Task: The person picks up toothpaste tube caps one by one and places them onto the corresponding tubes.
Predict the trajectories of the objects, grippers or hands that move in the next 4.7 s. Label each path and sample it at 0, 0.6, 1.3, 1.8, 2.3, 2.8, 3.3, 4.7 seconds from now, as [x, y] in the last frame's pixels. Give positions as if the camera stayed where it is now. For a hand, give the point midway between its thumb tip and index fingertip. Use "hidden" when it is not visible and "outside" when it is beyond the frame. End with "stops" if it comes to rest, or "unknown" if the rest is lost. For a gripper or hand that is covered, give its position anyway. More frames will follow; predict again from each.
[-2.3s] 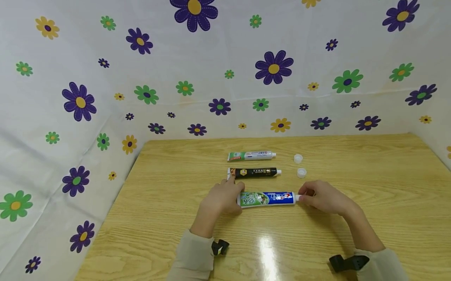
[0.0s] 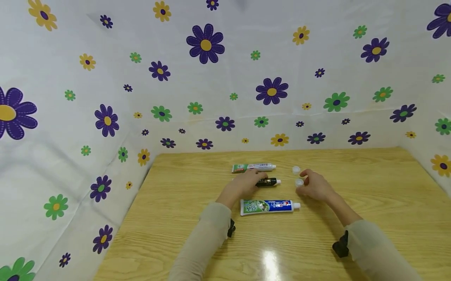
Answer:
black toothpaste tube: [258, 183] [257, 182] [240, 171] [240, 174] [241, 176] [249, 177] [251, 180] [257, 186]
white toothpaste cap: [300, 183] [299, 182] [302, 178] [301, 167] [300, 170] [296, 173] [291, 177] [285, 183]
left hand: [254, 179] [252, 178] [236, 168] [236, 169] [238, 172] [243, 174] [246, 176] [256, 184]
right hand: [286, 180] [285, 181] [288, 175] [286, 163] [286, 167] [281, 172] [275, 176] [272, 181]

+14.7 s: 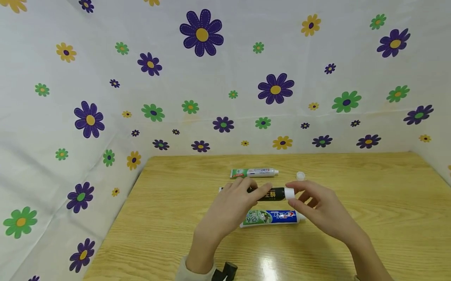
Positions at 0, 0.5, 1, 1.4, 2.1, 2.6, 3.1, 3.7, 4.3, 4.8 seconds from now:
black toothpaste tube: [258, 196] [259, 196] [260, 197] [259, 195] [258, 195] [264, 194] [267, 188] [267, 191] [272, 188] [274, 185]
white toothpaste cap: [290, 193] [290, 194] [291, 196] [291, 194] [291, 194] [294, 189] [302, 182] [303, 186] [308, 183] [309, 181]
left hand: [255, 192] [256, 192] [258, 192] [256, 192] [256, 191] [260, 193] [246, 188] [241, 193] [245, 189] [244, 185]
right hand: [277, 190] [278, 190] [280, 192] [277, 191] [278, 192] [282, 189] [289, 183] [289, 184] [291, 178] [293, 175]

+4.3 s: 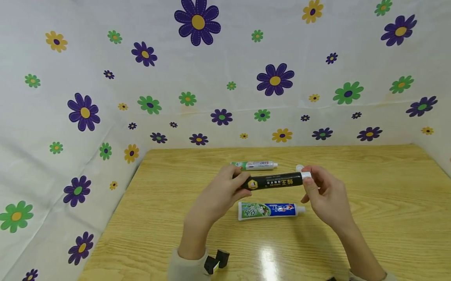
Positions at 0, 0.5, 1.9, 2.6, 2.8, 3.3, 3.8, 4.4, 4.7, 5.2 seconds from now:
white toothpaste cap: [307, 177] [307, 175] [296, 188] stops
left hand: [243, 183] [242, 179] [243, 188] [243, 186] [242, 186] [238, 171] [241, 163] [242, 165] [241, 165] [239, 158]
right hand: [290, 172] [292, 169] [285, 183] [285, 182] [288, 180] [296, 171] [290, 166] [286, 168] [285, 165] [284, 163]

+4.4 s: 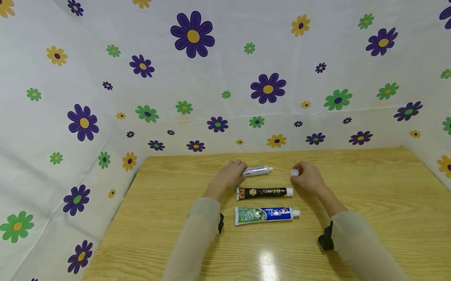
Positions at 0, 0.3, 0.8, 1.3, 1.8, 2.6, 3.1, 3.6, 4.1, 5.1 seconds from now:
white and green toothpaste tube: [250, 172] [249, 172] [248, 162] [249, 165] [252, 174] [259, 179] [259, 182] [262, 183] [262, 185] [259, 184]
white toothpaste cap: [295, 173] [293, 171] [292, 169] [296, 167] [294, 175] [294, 178] [292, 180] [294, 180] [296, 180] [291, 182]
left hand: [238, 170] [238, 170] [236, 163] [234, 167] [236, 174] [242, 180] [242, 182] [245, 184] [248, 185] [241, 183]
right hand: [282, 172] [280, 169] [279, 167] [280, 166] [279, 174] [278, 177] [277, 181] [280, 178] [281, 178] [282, 181]

